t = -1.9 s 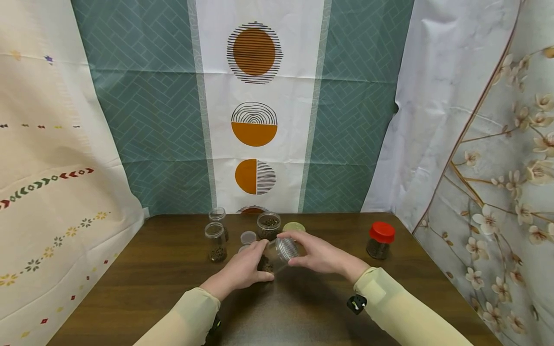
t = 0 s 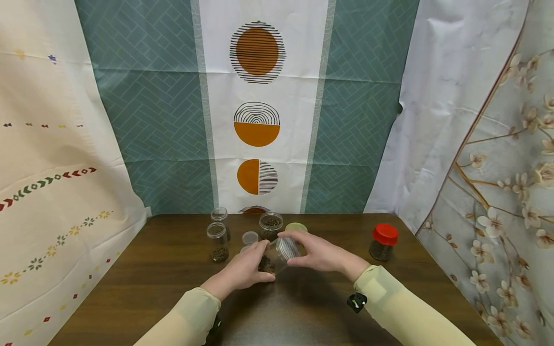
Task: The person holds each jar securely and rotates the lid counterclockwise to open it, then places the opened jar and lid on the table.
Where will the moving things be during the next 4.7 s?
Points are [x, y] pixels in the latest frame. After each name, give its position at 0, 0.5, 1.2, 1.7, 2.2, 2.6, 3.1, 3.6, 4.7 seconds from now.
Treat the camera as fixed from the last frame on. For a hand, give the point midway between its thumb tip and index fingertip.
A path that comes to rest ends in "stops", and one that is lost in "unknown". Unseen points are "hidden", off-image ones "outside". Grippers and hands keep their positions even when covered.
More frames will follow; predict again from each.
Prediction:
white patterned lid: [288, 249] [288, 248] [289, 247] [290, 246] [293, 244] [299, 242] [310, 243] [311, 250] [305, 254]
right hand: [280, 249] [278, 247] [277, 240] [280, 245] [282, 243] [288, 240] [300, 241] [300, 250] [298, 256]

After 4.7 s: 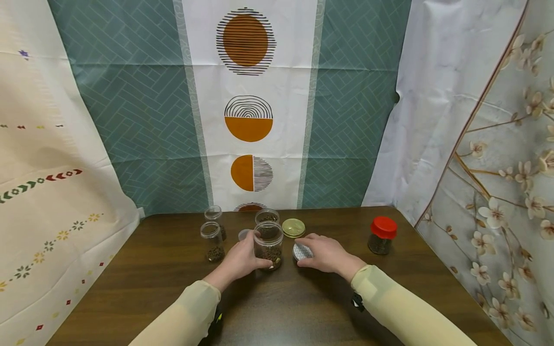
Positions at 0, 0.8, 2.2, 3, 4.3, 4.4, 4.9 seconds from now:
left hand: [263, 250] [266, 244] [264, 239] [264, 240] [256, 243] [256, 247] [250, 256]
right hand: [295, 253] [292, 256] [292, 252] [293, 253] [295, 251] [297, 252] [306, 259]

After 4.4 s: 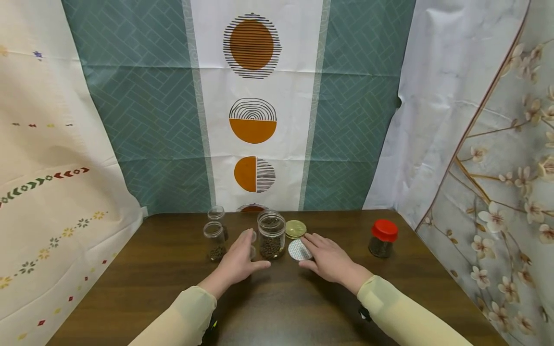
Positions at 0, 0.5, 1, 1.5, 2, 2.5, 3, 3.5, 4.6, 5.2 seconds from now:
small jar of dark seeds with red lid: [380, 247] [380, 247] [380, 247] [380, 247] [380, 247] [380, 247] [377, 246] [377, 246] [373, 247] [357, 251]
red plastic lid: [385, 229] [385, 229] [385, 229] [385, 229] [385, 229] [385, 229] [381, 229] [381, 228] [375, 229] [360, 234]
left hand: [258, 247] [252, 256] [251, 264] [255, 268] [262, 269] [265, 269] stops
right hand: [299, 253] [307, 260] [317, 267] [337, 265] [356, 259] [373, 247] [376, 242] [375, 241] [369, 242] [354, 247]

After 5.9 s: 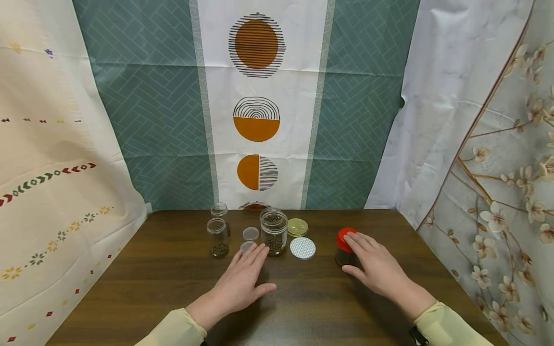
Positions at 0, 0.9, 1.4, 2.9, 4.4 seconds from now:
small jar of dark seeds with red lid: [345, 256] [330, 266] [321, 273] [294, 285] [290, 281]
red plastic lid: [348, 238] [332, 247] [322, 253] [295, 263] [296, 263]
right hand: [343, 253] [328, 264] [318, 271] [292, 284] [296, 281]

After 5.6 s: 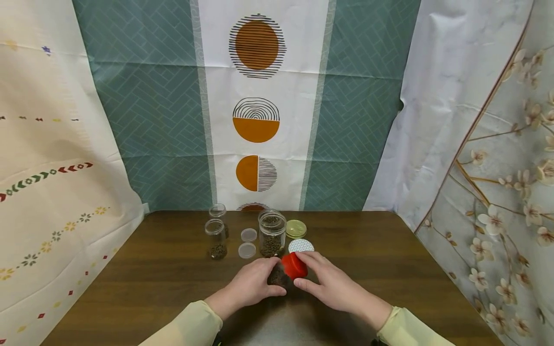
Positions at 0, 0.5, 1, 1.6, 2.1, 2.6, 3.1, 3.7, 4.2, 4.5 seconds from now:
right hand: [291, 268] [287, 262] [286, 262] [285, 263] [287, 264] [287, 267] [285, 258] [287, 262] stops

